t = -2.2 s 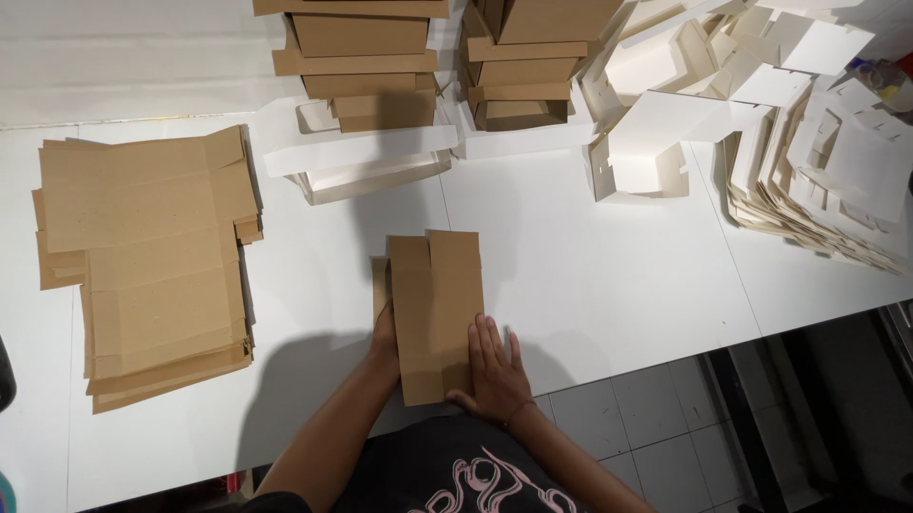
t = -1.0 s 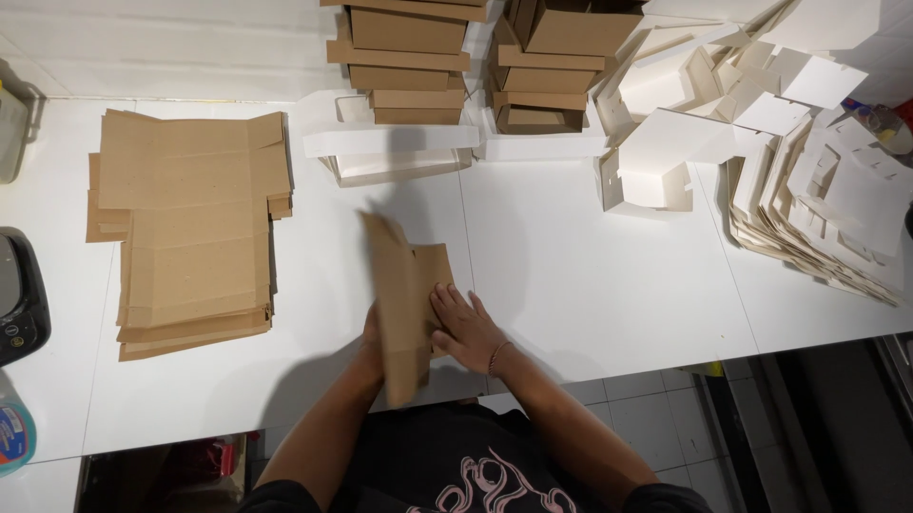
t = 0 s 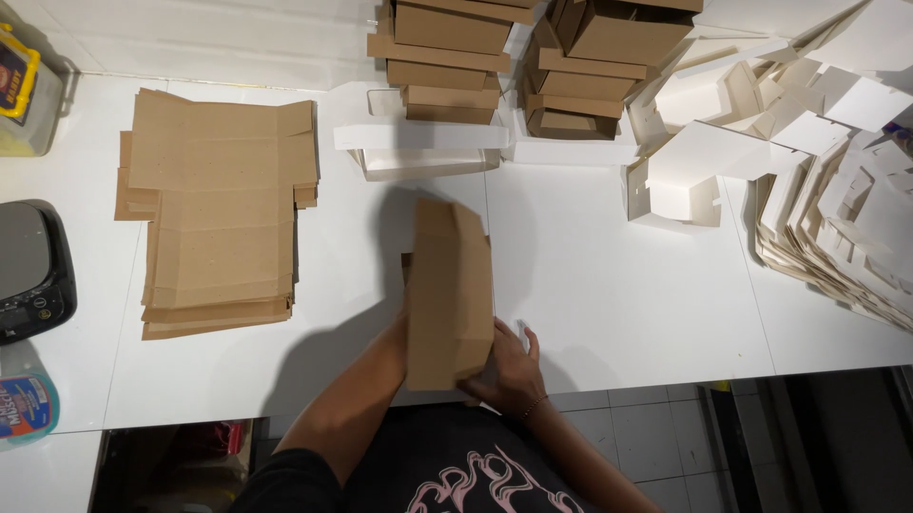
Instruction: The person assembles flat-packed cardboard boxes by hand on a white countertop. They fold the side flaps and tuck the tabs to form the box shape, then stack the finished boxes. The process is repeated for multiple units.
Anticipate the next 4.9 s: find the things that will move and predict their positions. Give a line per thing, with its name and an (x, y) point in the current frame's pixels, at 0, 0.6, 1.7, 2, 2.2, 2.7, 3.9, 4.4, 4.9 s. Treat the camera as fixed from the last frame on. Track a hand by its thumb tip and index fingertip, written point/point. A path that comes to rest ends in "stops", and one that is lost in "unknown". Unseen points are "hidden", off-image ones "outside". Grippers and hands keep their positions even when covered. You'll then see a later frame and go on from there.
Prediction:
brown cardboard box: (449, 296) (505, 291) (513, 292) (515, 291) (513, 290) (519, 322) (521, 266) (516, 264) (519, 249)
left hand: (455, 323)/(477, 263) (429, 310)/(392, 276) (459, 308)/(438, 264) (479, 305)/(427, 254) (461, 302)/(420, 266) (445, 255)/(466, 240) (482, 334)/(475, 323) (488, 360)/(484, 325) (462, 290)/(453, 310)
right hand: (459, 390)/(487, 325) (545, 367)/(570, 357) (483, 358)/(485, 315) (484, 358)/(485, 316) (488, 350)/(491, 308) (579, 356)/(621, 330) (522, 359)/(537, 344) (515, 357)/(529, 339) (563, 315)/(561, 324)

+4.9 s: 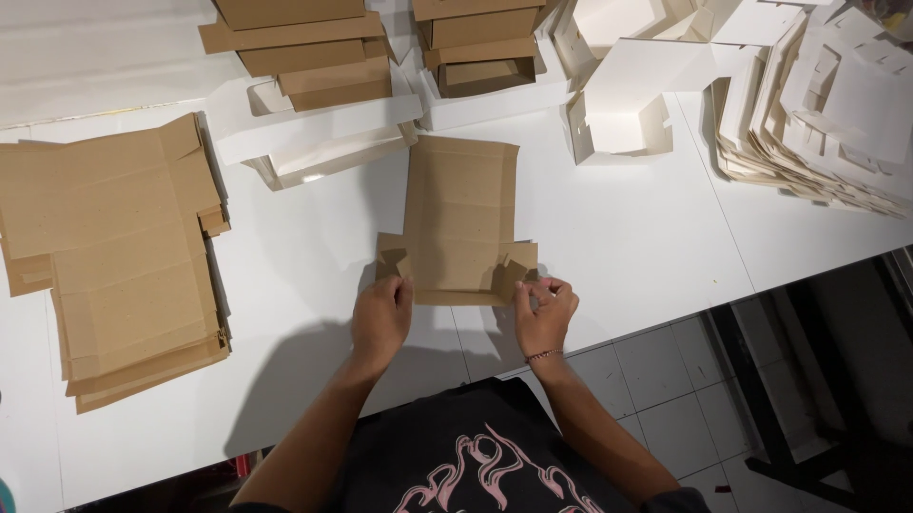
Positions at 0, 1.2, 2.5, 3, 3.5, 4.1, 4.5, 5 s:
brown cardboard box: (459, 225) (460, 273) (451, 275) (449, 276) (453, 308) (456, 338) (453, 353) (457, 350)
left hand: (407, 282)/(402, 304) (422, 322)/(416, 333) (417, 312)/(412, 305) (410, 304)/(421, 296) (403, 334)/(415, 331) (412, 338)/(416, 326) (363, 344)/(408, 341) (397, 338)/(408, 314)
right hand: (520, 285)/(521, 293) (506, 326)/(503, 312) (507, 314)/(499, 303) (500, 301)/(489, 286) (506, 337)/(492, 324) (513, 333)/(507, 323) (542, 325)/(506, 313) (513, 325)/(495, 307)

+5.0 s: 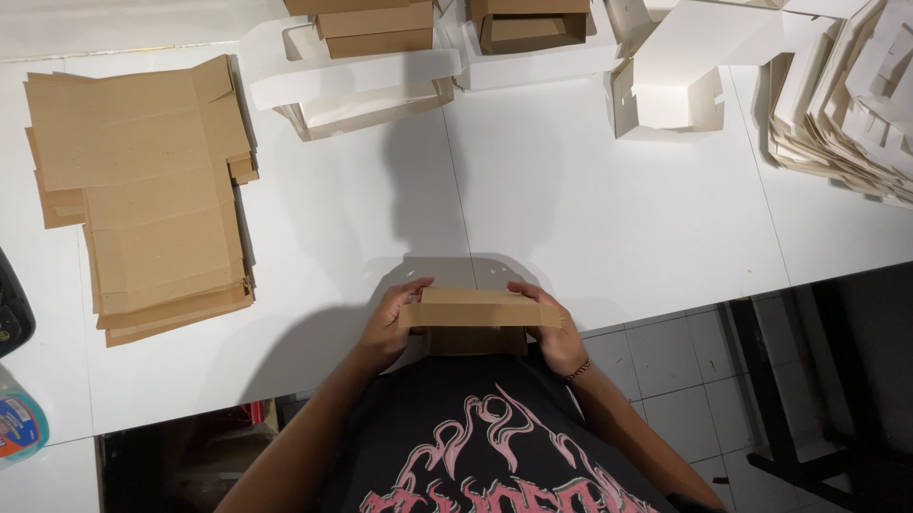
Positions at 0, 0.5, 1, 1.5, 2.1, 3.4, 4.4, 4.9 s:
brown cardboard box: (476, 318) (481, 320) (472, 316) (468, 304) (467, 303) (473, 321) outside outside
left hand: (417, 301)/(429, 278) (418, 302)/(434, 281) (447, 355)/(424, 268) (442, 357)/(431, 254) (415, 332)/(458, 285) (409, 290)/(441, 280) unknown
right hand: (536, 296)/(517, 278) (522, 314)/(512, 295) (502, 347)/(510, 272) (493, 359)/(514, 261) (503, 345)/(495, 267) (515, 310)/(507, 273) outside outside

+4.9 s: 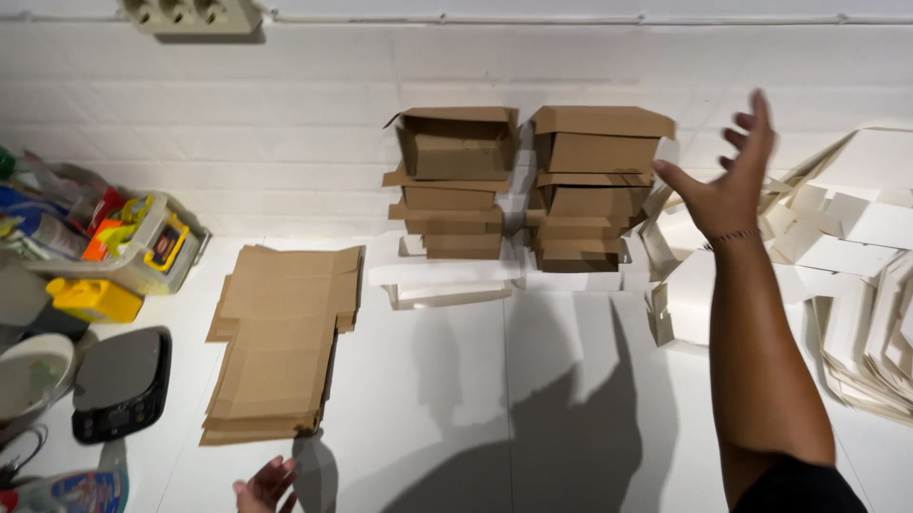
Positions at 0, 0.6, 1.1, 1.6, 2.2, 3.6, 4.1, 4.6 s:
flat brown cardboard box blank: (282, 328) (276, 330) (272, 329) (262, 331) (201, 504) (513, 432) (515, 433) (496, 443)
left hand: (244, 478)/(279, 454) (265, 394)/(224, 394) (269, 393)/(226, 392) (233, 370)/(230, 379) (203, 439)/(199, 445) (506, 481)/(504, 424) (512, 477)/(505, 427) (577, 452)/(566, 461)
right hand: (656, 168)/(755, 99) outside/(544, 472) outside/(527, 473) outside/(522, 477) (499, 474)/(511, 436) (550, 479)/(584, 443) (584, 455)/(596, 441) (565, 478)/(592, 461)

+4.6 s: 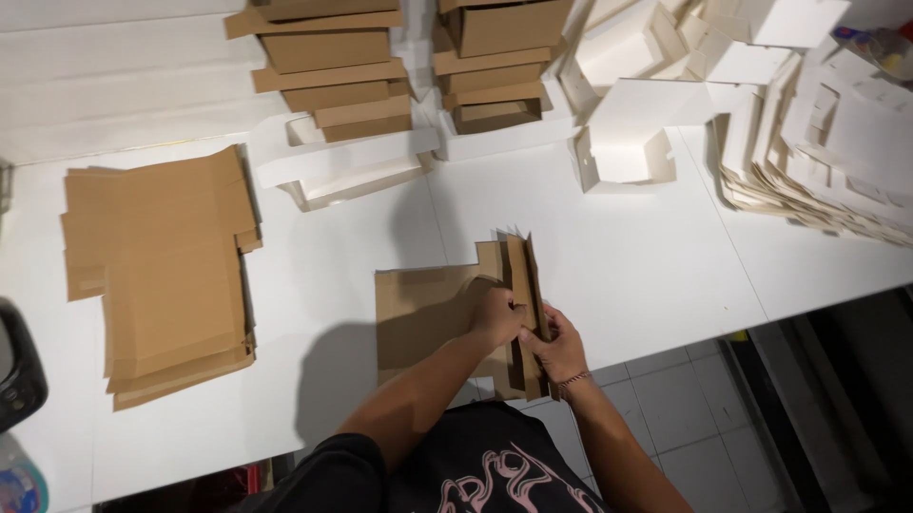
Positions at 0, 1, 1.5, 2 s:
flat brown cardboard box blank: (445, 316) (133, 249) (200, 283) (205, 277)
flat brown cardboard box blank: (534, 316) (479, 323) (491, 324) (469, 329)
left hand: (521, 305)/(513, 315) (83, 243)/(107, 264) (294, 356)/(269, 327) (497, 370)/(494, 308)
right hand: (514, 329)/(535, 309) (554, 331)/(567, 347) (576, 330)/(580, 307) (505, 342)/(529, 298)

